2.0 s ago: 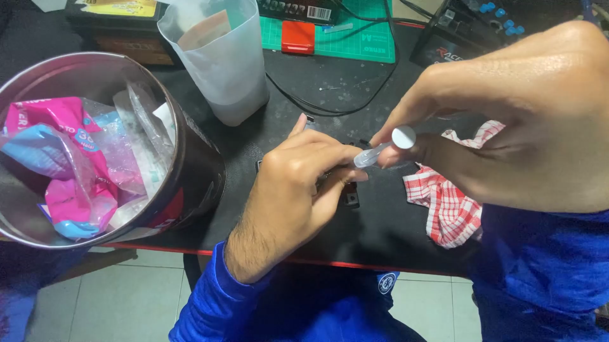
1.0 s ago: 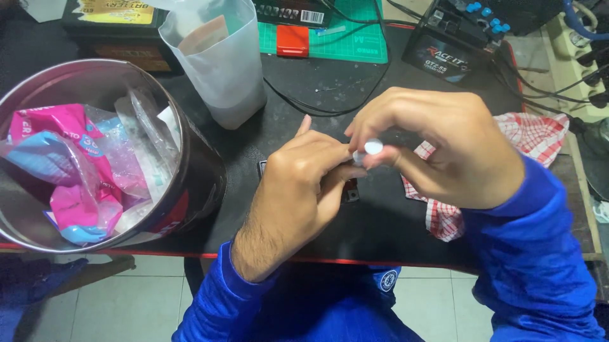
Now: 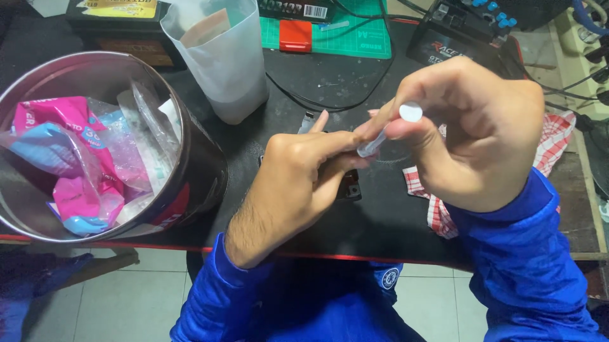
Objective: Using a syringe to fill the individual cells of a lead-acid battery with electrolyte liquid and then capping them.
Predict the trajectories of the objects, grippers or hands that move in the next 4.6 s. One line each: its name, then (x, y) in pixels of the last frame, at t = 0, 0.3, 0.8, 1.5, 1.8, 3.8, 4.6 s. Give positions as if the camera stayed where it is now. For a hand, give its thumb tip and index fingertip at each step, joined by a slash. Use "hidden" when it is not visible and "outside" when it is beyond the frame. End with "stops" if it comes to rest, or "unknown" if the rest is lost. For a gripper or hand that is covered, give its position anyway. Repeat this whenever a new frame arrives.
syringe with blue needle hub: (368, 148) (370, 149) (370, 150) (371, 150) (374, 153) (112, 81) (17, 95)
left hand: (362, 160)/(373, 141) (359, 158)/(367, 145) (351, 163)/(369, 149) (359, 164)/(362, 156) (361, 163)/(361, 157) (177, 227)/(8, 174) (179, 218)/(12, 167)
right hand: (392, 107)/(396, 107) (391, 113)/(403, 107) (385, 114)/(404, 109) (383, 123)/(401, 109) (386, 121)/(403, 109) (72, 26)/(221, 60) outside

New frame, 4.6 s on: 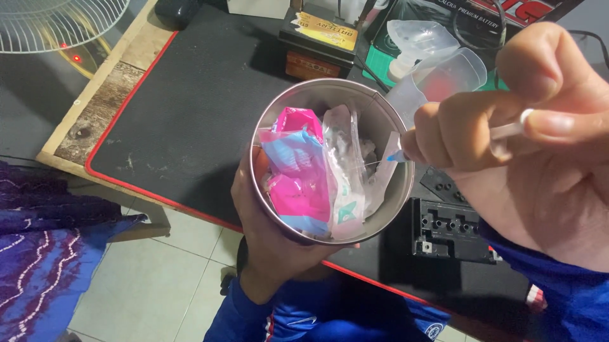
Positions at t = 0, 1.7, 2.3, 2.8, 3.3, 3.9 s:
syringe with blue needle hub: (447, 144) (429, 176) (437, 188) (417, 185) (435, 190) (426, 187)
left hand: (355, 236)/(253, 154) (408, 183)/(422, 172) (415, 188)/(423, 168) (424, 186)/(413, 173) (425, 184)/(427, 175) (414, 185)/(419, 181)

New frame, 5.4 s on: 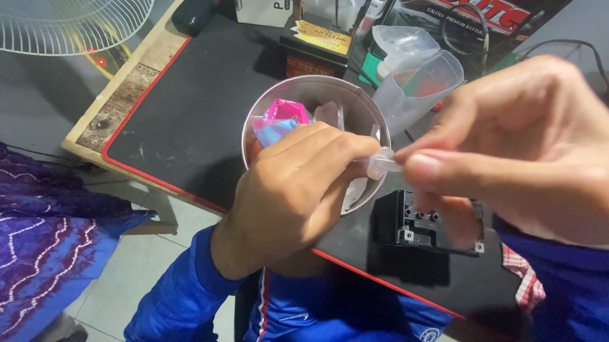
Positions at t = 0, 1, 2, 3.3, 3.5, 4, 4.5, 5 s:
syringe with blue needle hub: (375, 162) (382, 184) (380, 186) (385, 186) (382, 183) (379, 185) (394, 209) outside
left hand: (368, 160)/(375, 154) (374, 170)/(385, 173) (378, 175)/(385, 175) (378, 177)/(385, 169) (379, 179)/(385, 177) (381, 177)/(381, 177) (383, 189)/(397, 173) outside
right hand: (520, 154)/(531, 169) (408, 186)/(414, 191) (479, 188)/(485, 189) (444, 195)/(444, 201) (419, 189)/(423, 195) (465, 197)/(467, 204) (423, 201)/(434, 205) outside

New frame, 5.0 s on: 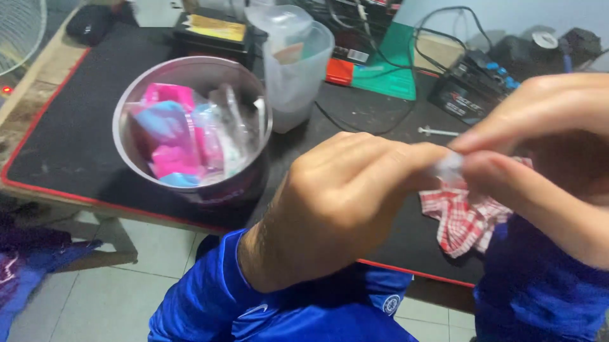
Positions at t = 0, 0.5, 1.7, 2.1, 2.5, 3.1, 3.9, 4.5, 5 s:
syringe with blue needle hub: (447, 168) (460, 132) (433, 153) (433, 153) (433, 153) (433, 153) hidden hidden hidden
round metal tin with plastic wrappers: (194, 129) (194, 129) (194, 129) (201, 126) (208, 132) (310, 151) (381, 200) stops
black battery with open cells: (262, 160) (262, 160) (410, 227) (468, 195) (509, 185) (511, 187) (551, 108) (383, 113) (417, 110)
left hand: (423, 174)/(437, 159) (439, 206)/(415, 115) (394, 288)/(350, 191) (238, 217)/(88, 127) (244, 194)/(157, 127) (324, 220)/(247, 132) (328, 261)/(293, 145) (392, 186)/(374, 36) (370, 157)/(342, 49)
right hand: (497, 182)/(475, 160) (472, 172)/(482, 161) (384, 256)/(390, 176) (402, 239)/(412, 160) (477, 239)/(498, 159) (500, 248)/(502, 201) (500, 195)/(554, 39) unknown

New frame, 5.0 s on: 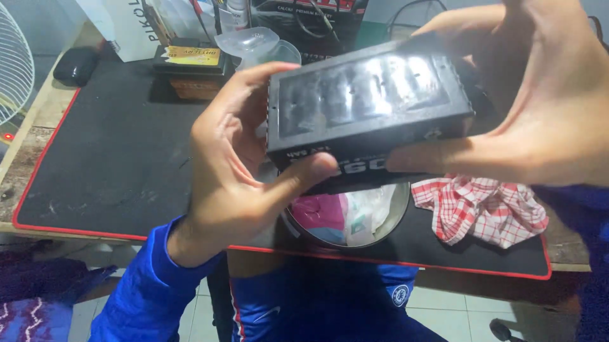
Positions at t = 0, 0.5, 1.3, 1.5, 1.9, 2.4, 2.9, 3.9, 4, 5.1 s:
black battery with open cells: (366, 122) (366, 126) (378, 142) (413, 136) (423, 139) (406, 133) (404, 146) (368, 147) (386, 141) (381, 145)
left hand: (335, 167)/(298, 73) (350, 197)/(281, 41) (400, 199)/(327, 18) (394, 206)/(327, 34) (396, 206)/(355, 93) (415, 196)/(369, 84) (408, 210)/(361, 99) (404, 199)/(367, 78) (391, 197)/(346, 75) (383, 202)/(336, 69)
right hand: (394, 167)/(422, 29) (403, 184)/(452, 26) (406, 208)/(471, 56) (421, 198)/(532, 16) (440, 204)/(513, 54) (424, 195)/(520, 42) (422, 206)/(430, 85) (392, 205)/(445, 85) (403, 200)/(471, 74) (414, 207)/(470, 55)

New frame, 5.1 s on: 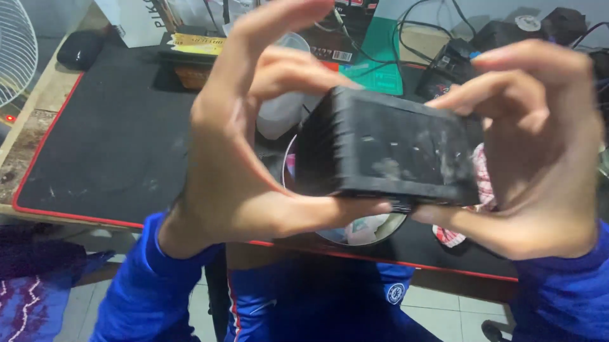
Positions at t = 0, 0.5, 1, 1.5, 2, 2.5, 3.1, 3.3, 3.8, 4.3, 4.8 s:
syringe with blue needle hub: hidden hidden hidden (391, 156) (391, 156) (391, 156) (391, 156) (391, 156) (391, 156) (419, 168) (442, 175)
round metal tin with plastic wrappers: (344, 201) (344, 201) (343, 183) (293, 166) (180, 137) stops
black battery with open cells: (385, 149) (482, 172) (524, 186) (462, 198) (381, 201) (337, 205) (333, 202) (333, 195) (340, 195) stops
left hand: (385, 209)/(344, 69) (407, 273)/(344, 42) (341, 254)/(301, 190) (299, 232)/(247, 199) (219, 189)/(146, 188) (274, 235)/(205, 234) (335, 236)/(305, 178) (337, 224)/(305, 172) (341, 223)/(313, 175) stops
right hand: (416, 213)/(484, 60) (430, 223)/(492, 126) (544, 220)/(572, 176) (456, 219)/(488, 183) (383, 220)/(427, 176) (340, 229)/(381, 184) (359, 237)/(376, 176) (405, 189)/(405, 175) (394, 188)/(395, 184) (426, 189)/(428, 190) (429, 201)/(447, 201)

